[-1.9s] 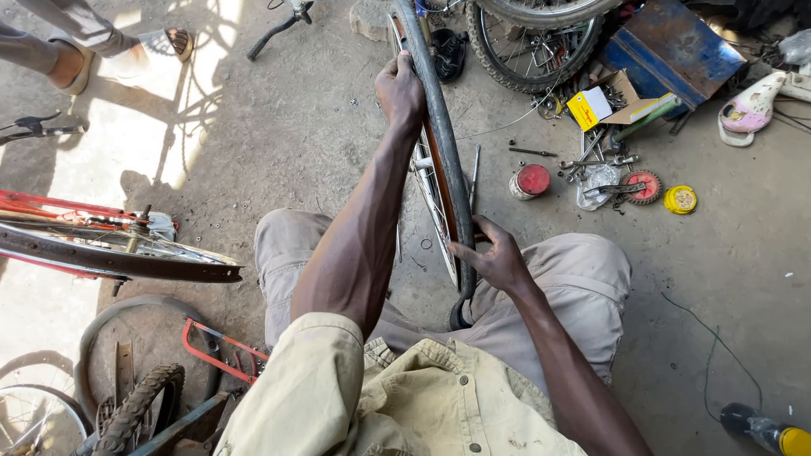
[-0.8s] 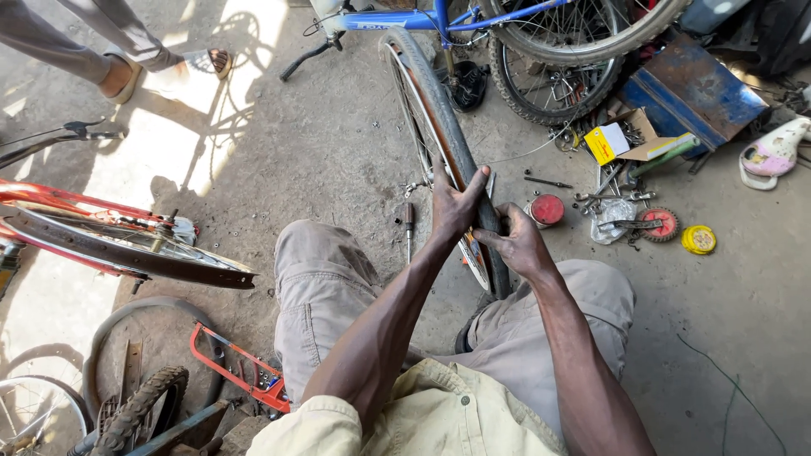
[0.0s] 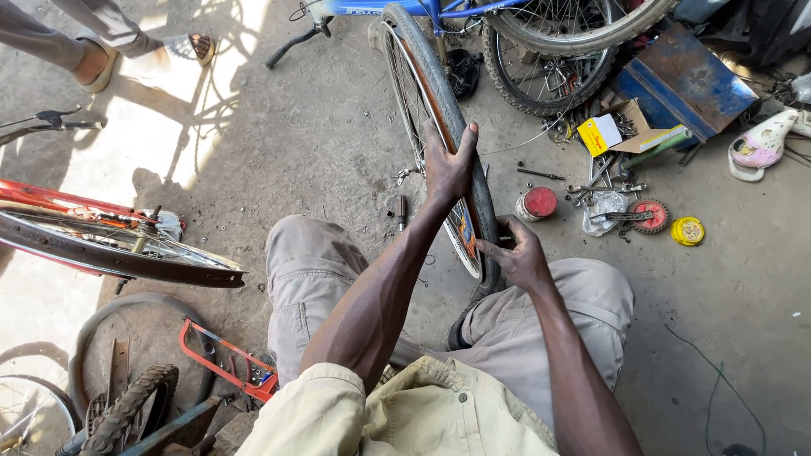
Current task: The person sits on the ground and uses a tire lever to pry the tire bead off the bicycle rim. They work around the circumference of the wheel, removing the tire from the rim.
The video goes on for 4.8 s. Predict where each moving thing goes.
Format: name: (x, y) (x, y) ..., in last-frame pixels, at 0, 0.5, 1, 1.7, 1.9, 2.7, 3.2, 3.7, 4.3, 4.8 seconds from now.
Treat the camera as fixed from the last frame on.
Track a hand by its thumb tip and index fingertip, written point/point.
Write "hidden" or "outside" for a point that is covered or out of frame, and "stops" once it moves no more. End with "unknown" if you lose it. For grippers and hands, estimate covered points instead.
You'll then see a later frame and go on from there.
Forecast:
bicycle wheel with grey tire: (441, 149) (451, 160) (451, 149) (437, 177) (442, 187) (449, 197) (458, 196) (448, 185) (441, 167) (442, 155)
left hand: (476, 125)/(453, 129) (461, 85)/(448, 96) (504, 138)/(457, 117) (457, 105)/(426, 100) (455, 162)/(447, 149) (458, 172)/(469, 188) (459, 185)/(473, 205) (429, 166)/(446, 187) (432, 151)/(448, 173) (445, 131)/(461, 153)
right hand: (475, 243)/(488, 225) (478, 228)/(490, 201) (487, 207)/(499, 190) (453, 220)/(466, 205) (457, 220)/(469, 200) (468, 200)/(492, 172) (466, 216)/(471, 228) (448, 239)/(458, 223) (452, 242)/(468, 223) (458, 230)/(474, 214)

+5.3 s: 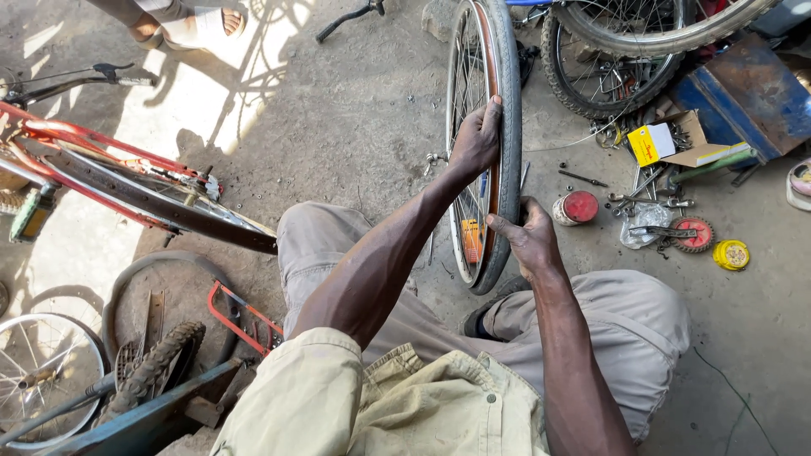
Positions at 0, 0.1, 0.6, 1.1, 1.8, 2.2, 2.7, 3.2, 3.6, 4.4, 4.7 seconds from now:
bicycle wheel with grey tire: (484, 142) (487, 145) (477, 142) (472, 158) (475, 170) (466, 169) (464, 159) (462, 154) (459, 152) (455, 130) (451, 129)
left hand: (498, 99)/(504, 134) (500, 97)/(506, 131) (484, 170)/(489, 169) (479, 186)/(488, 183) (493, 194)/(500, 180) (489, 173)/(502, 179) (474, 151)/(489, 171) (466, 131)/(478, 164) (464, 128)/(475, 166) (480, 158)/(487, 167) (480, 148)/(486, 157)
right hand: (484, 218)/(504, 205) (483, 216)/(504, 206) (499, 187)/(505, 162) (481, 220)/(495, 194) (494, 223)/(506, 202) (498, 224)/(506, 202) (482, 224)/(508, 198) (482, 241)/(499, 226) (469, 239)/(489, 224) (491, 161)/(489, 151) (504, 195)/(502, 184)

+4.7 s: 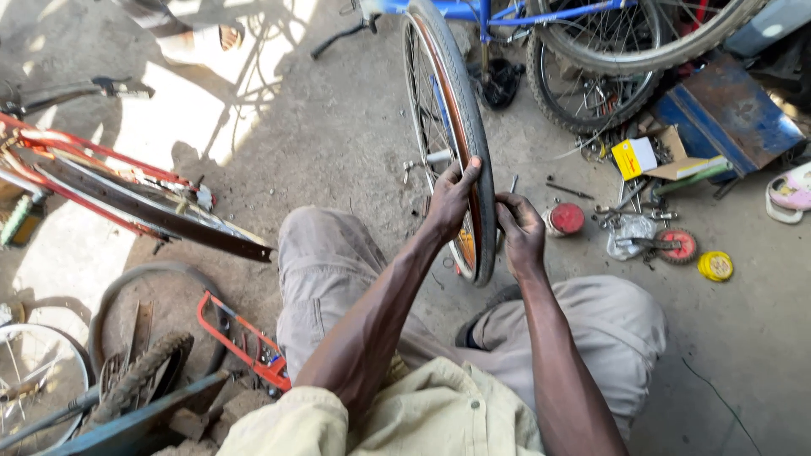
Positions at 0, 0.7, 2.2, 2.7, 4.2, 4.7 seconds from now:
bicycle wheel with grey tire: (450, 142) (468, 173) (454, 168) (454, 160) (451, 154) (444, 150)
left hand: (477, 160)/(483, 170) (492, 142)/(482, 172) (460, 112)/(470, 148) (464, 142)/(470, 157) (457, 142)/(471, 161) (449, 140)/(465, 158)
right hand: (499, 205)/(497, 196) (473, 204)/(483, 192) (466, 237)/(481, 231) (478, 209)/(484, 205) (473, 212)/(484, 202) (460, 222)/(470, 210)

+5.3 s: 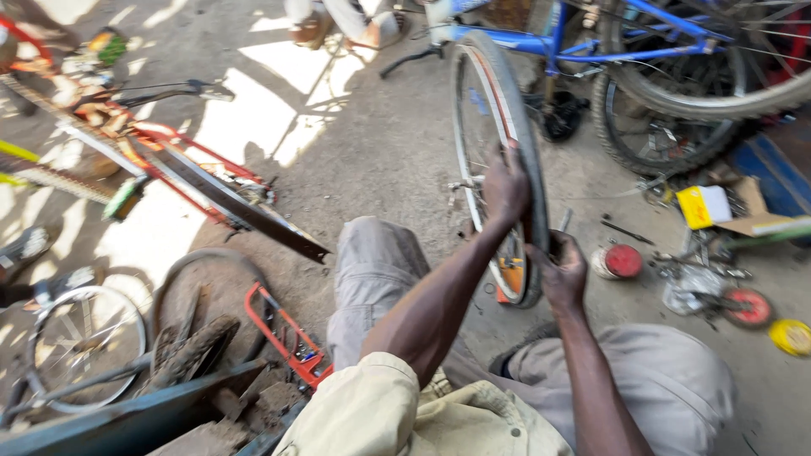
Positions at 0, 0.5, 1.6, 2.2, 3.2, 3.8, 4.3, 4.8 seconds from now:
bicycle wheel with grey tire: (501, 171) (512, 202) (538, 217) (535, 226) (463, 287) (443, 246) (449, 230) (453, 228)
left hand: (511, 146)/(505, 142) (532, 187)/(521, 166) (558, 251)/(543, 229) (560, 252)/(557, 252) (441, 226)/(456, 235) (415, 183)/(421, 193) (444, 220)/(445, 219) (453, 215)/(468, 240)
right hand: (523, 248)/(543, 234) (535, 229)/(549, 218) (570, 227)/(568, 214) (551, 236)/(555, 237) (462, 282)/(472, 251) (440, 230)/(447, 206) (454, 187)/(446, 163) (467, 252)/(472, 236)

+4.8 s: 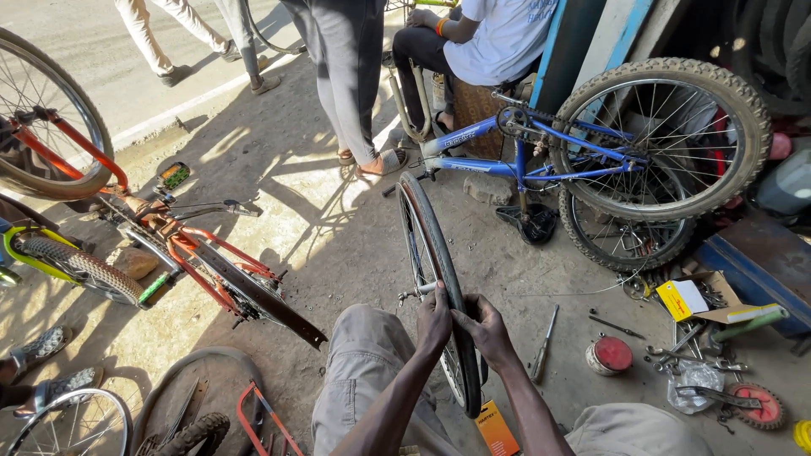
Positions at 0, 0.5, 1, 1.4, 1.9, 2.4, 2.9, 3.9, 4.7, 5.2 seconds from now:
bicycle wheel with grey tire: (440, 295) (467, 330) (475, 335) (473, 333) (474, 335) (474, 337) (473, 339) (492, 308) (507, 316) (514, 312)
left hand: (440, 285)/(455, 308) (470, 268)/(476, 296) (484, 278)/(482, 301) (480, 272)/(488, 295) (483, 286)/(494, 297) (489, 299)/(484, 304) (481, 302)/(484, 323) (505, 286)/(511, 300) (509, 250)/(514, 274) (510, 246)/(516, 272)
right hand: (450, 312)/(455, 301) (471, 285)/(476, 283) (490, 294)/(496, 288) (491, 320)/(496, 312) (497, 334)/(497, 331) (499, 354)/(503, 345) (495, 355)/(498, 345) (514, 290)/(526, 286) (518, 313)/(519, 302) (497, 330)/(515, 322)

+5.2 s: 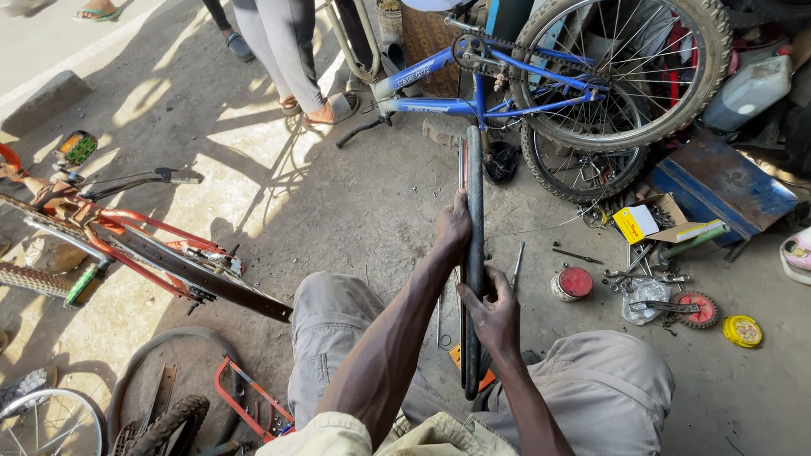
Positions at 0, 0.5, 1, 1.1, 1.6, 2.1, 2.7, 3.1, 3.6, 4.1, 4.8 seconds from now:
bicycle wheel with grey tire: (470, 262) (472, 246) (471, 224) (470, 219) (470, 217) (467, 218) (455, 228) (466, 221) (466, 217) stops
left hand: (462, 193)/(470, 220) (461, 194)/(461, 191) (475, 189)/(471, 185) (476, 182)/(471, 178) (467, 174)/(467, 170) (477, 220)/(462, 206) (470, 216)/(455, 208) (469, 187)/(482, 208) stops
right hand: (454, 285)/(473, 273) (476, 265)/(490, 257) (485, 258)/(497, 240) (486, 263)/(496, 250) (486, 266)/(497, 260) (482, 262)/(490, 244) (459, 273)/(475, 261) (482, 263)/(492, 259) (506, 271)/(506, 264) (504, 279)/(503, 275) (499, 284)/(507, 271)

